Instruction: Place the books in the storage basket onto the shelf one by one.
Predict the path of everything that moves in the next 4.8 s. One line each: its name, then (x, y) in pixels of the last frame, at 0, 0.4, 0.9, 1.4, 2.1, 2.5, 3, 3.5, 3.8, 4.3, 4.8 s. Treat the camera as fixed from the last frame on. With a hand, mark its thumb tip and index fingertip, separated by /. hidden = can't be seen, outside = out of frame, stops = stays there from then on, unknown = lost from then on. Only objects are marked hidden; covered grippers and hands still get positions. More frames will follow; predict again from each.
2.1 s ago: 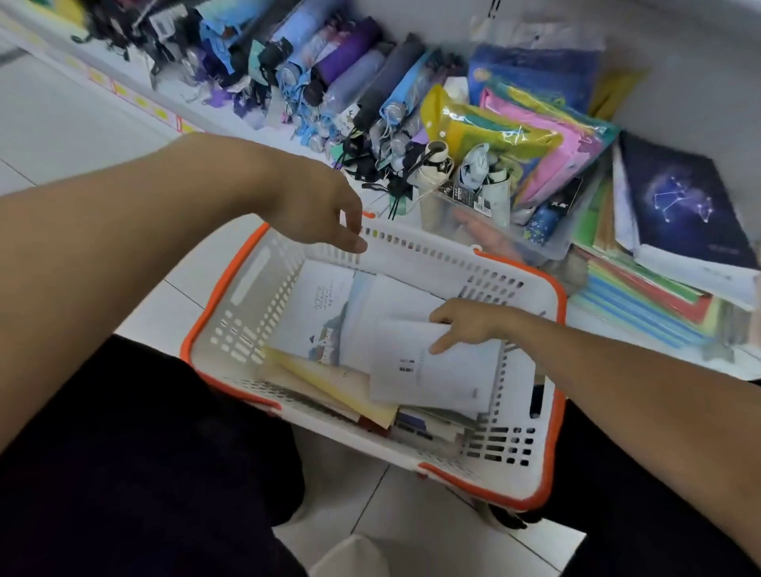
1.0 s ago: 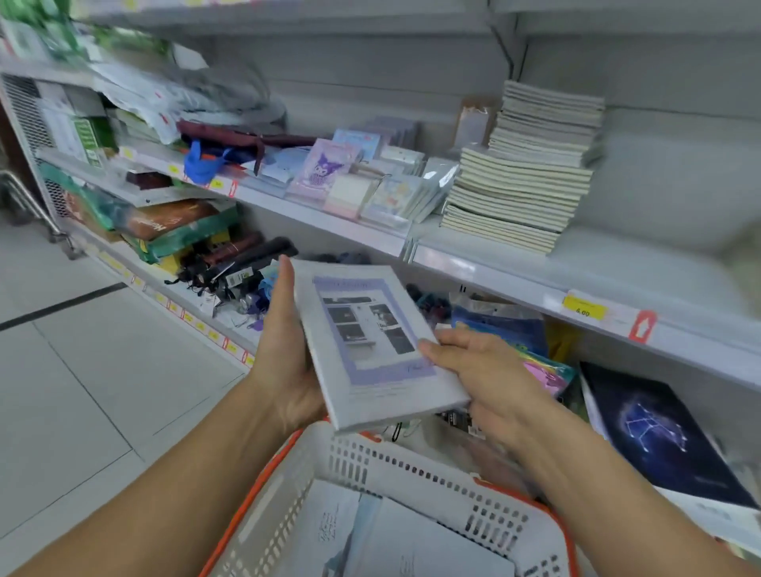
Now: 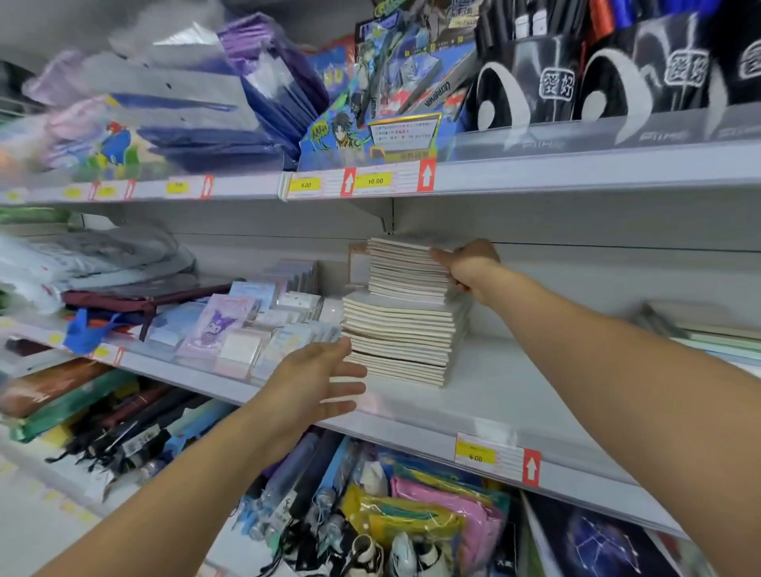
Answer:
notebook with lake and houses cover: outside outside outside outside outside outside outside outside (251, 575) outside (516, 420)
left hand: (349, 338)/(358, 349) outside outside outside outside outside outside (232, 560)/(238, 541) (224, 570)/(233, 521) (236, 521)/(231, 505) (435, 441)/(438, 456)
right hand: (426, 248)/(445, 265) (365, 466)/(355, 463) outside outside outside outside outside outside outside/(310, 556) outside/(329, 551) (566, 428)/(590, 398)

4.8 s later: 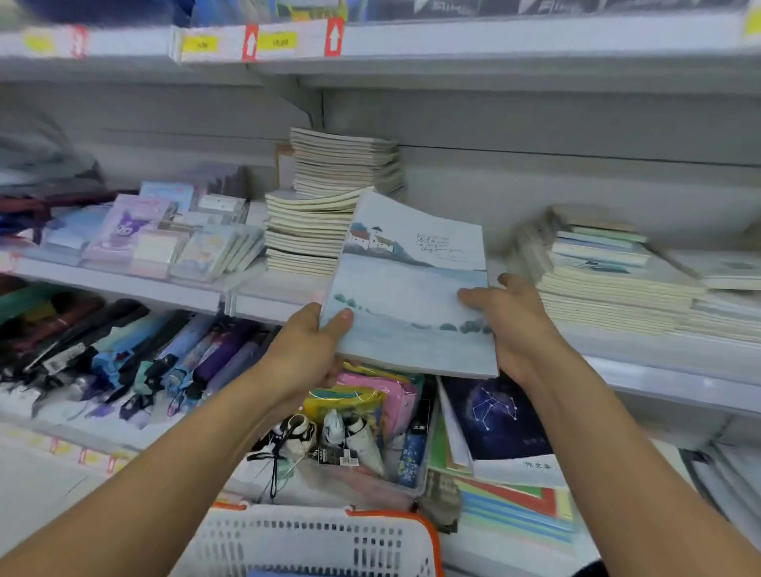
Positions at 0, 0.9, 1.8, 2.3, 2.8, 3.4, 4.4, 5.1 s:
notebook with lake and houses cover: (413, 285) (447, 268) stops
blue spiral notebook: (279, 573) (279, 573) (279, 573) (279, 573) outside outside outside (326, 474)
yellow cartoon girl notebook: outside outside outside outside outside outside (254, 474) (326, 346)
left hand: (345, 310)/(349, 324) (426, 293)/(399, 275) (411, 275)/(393, 254) outside outside (136, 560)/(147, 555) (89, 520)/(79, 524) (275, 344)/(287, 321)
right hand: (458, 296)/(484, 276) (449, 307)/(479, 282) (484, 274)/(492, 277) outside outside/(325, 570) outside (308, 449)/(298, 450) (401, 363)/(385, 336)

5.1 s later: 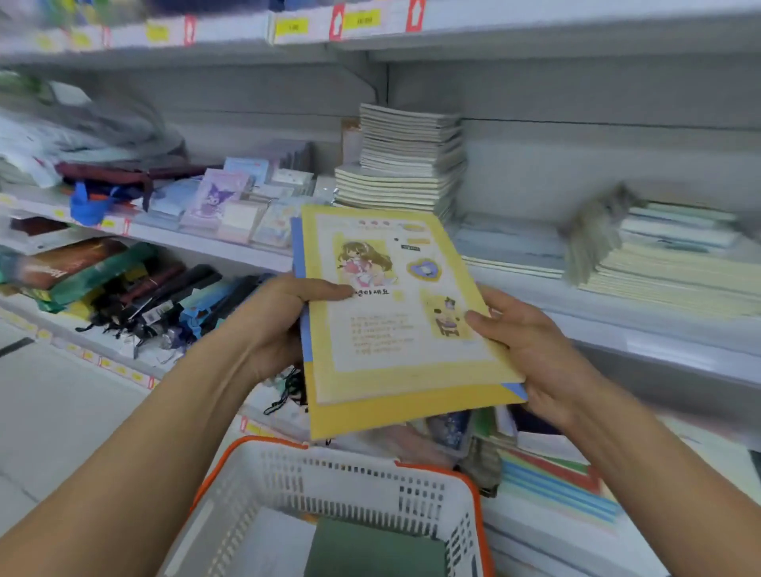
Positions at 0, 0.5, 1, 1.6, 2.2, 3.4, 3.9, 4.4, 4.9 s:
blue spiral notebook: (398, 402) (527, 304) (488, 267) (510, 281) hidden hidden hidden hidden hidden
yellow cartoon girl notebook: (398, 300) (540, 242) (517, 238) (511, 242) (506, 234) (510, 233) (509, 240) stops
dark green DREAM spiral notebook: (375, 553) (375, 553) (375, 553) (375, 553) (375, 553) (375, 553) (375, 553) outside outside
left hand: (353, 296)/(361, 279) (491, 256)/(491, 244) (497, 227)/(472, 229) (486, 275)/(476, 254) (479, 261)/(458, 255) (472, 250)/(458, 246) (391, 305)/(388, 307) (261, 483)/(257, 465) (265, 500)/(224, 502)
right hand: (463, 321)/(448, 297) (596, 257)/(594, 239) (520, 251)/(546, 233) (513, 282)/(538, 269) (531, 269)/(549, 265) (538, 259)/(557, 262) (401, 287)/(420, 317) outside/(364, 523) (353, 535)/(350, 514)

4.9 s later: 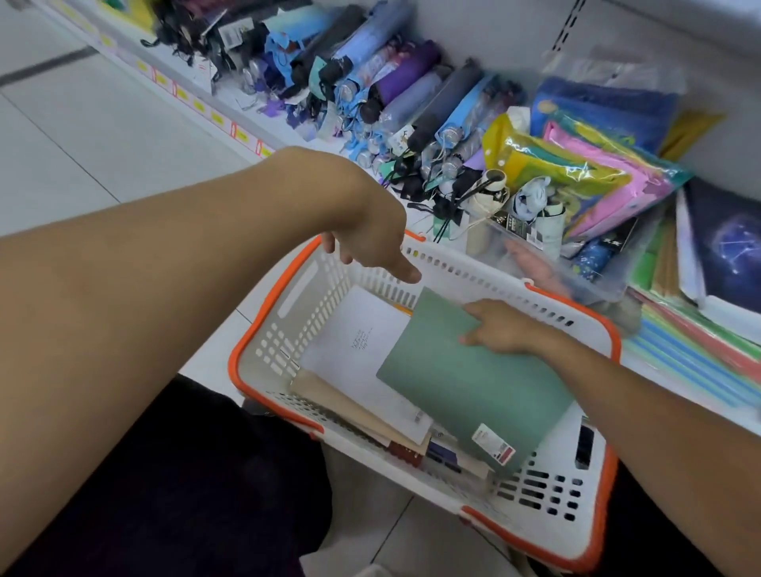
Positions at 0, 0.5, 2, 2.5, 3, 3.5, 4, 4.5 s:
dark green DREAM spiral notebook: (476, 381) (382, 245) (459, 111) hidden hidden hidden hidden hidden
notebook with watercolor meadow cover: (360, 351) (360, 351) (444, 149) (544, 58) outside outside outside outside
left hand: (417, 277)/(360, 266) (356, 200)/(369, 219) (465, 120)/(430, 131) outside outside outside outside outside
right hand: (461, 339)/(457, 319) (398, 273)/(390, 266) (526, 291)/(490, 155) (602, 99)/(572, 73) outside outside outside outside

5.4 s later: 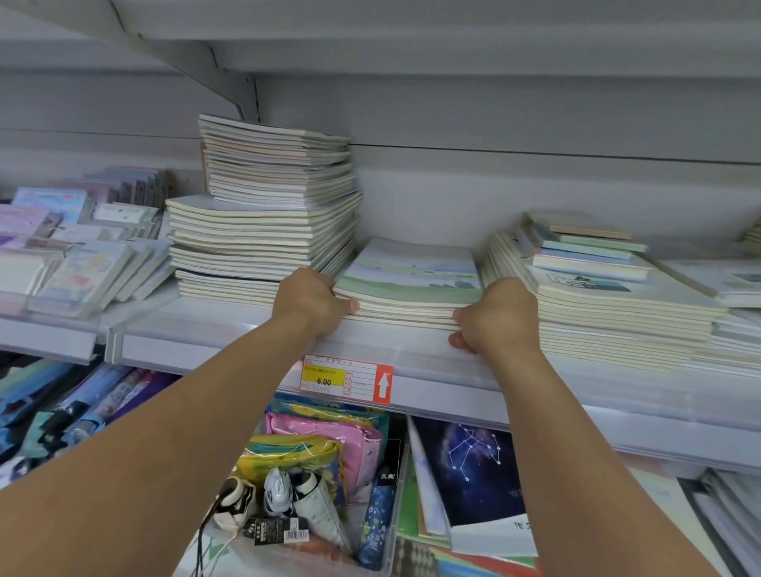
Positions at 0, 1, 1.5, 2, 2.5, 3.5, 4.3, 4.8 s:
notebook with watercolor meadow cover: (410, 271) (412, 273) (387, 290) stops
left hand: (361, 299)/(341, 303) (354, 298)/(343, 306) (337, 281)/(323, 266) outside outside outside outside outside
right hand: (451, 325)/(469, 315) (467, 319)/(475, 318) (435, 272)/(451, 275) outside outside outside outside (188, 564)/(167, 541)

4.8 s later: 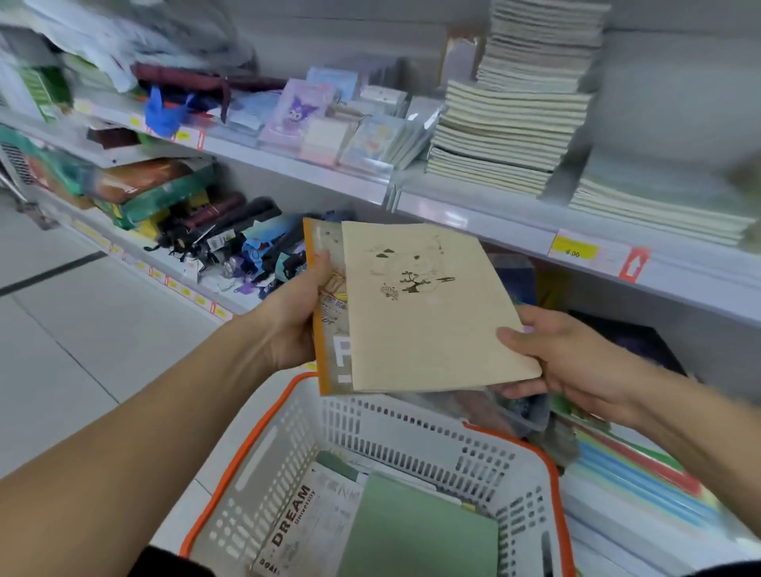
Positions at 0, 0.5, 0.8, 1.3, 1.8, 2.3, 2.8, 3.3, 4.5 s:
Passcare notebook with orange spine: (333, 307) (331, 365) (526, 170) hidden hidden hidden hidden hidden hidden
beige notebook with tree drawing: (430, 307) (445, 286) (674, 147) (719, 154) (692, 161) (683, 166) (690, 163) (660, 187) hidden
mint green notebook: (419, 535) (419, 535) (419, 535) (419, 535) (419, 535) (419, 535) (419, 535) (419, 535) (355, 430)
left hand: (337, 257)/(371, 285) (398, 290)/(413, 263) (531, 196)/(537, 175) (660, 182)/(633, 174) (626, 188)/(586, 184) (611, 184)/(584, 177) (596, 174)/(588, 169) (360, 420)/(348, 419) unknown
right hand: (495, 333)/(473, 319) (502, 342)/(466, 327) (699, 218)/(693, 196) (713, 196)/(749, 188) (741, 213)/outside (731, 207)/(741, 221) (757, 210)/(757, 222) (413, 485)/(421, 461) (367, 413)/(370, 407)

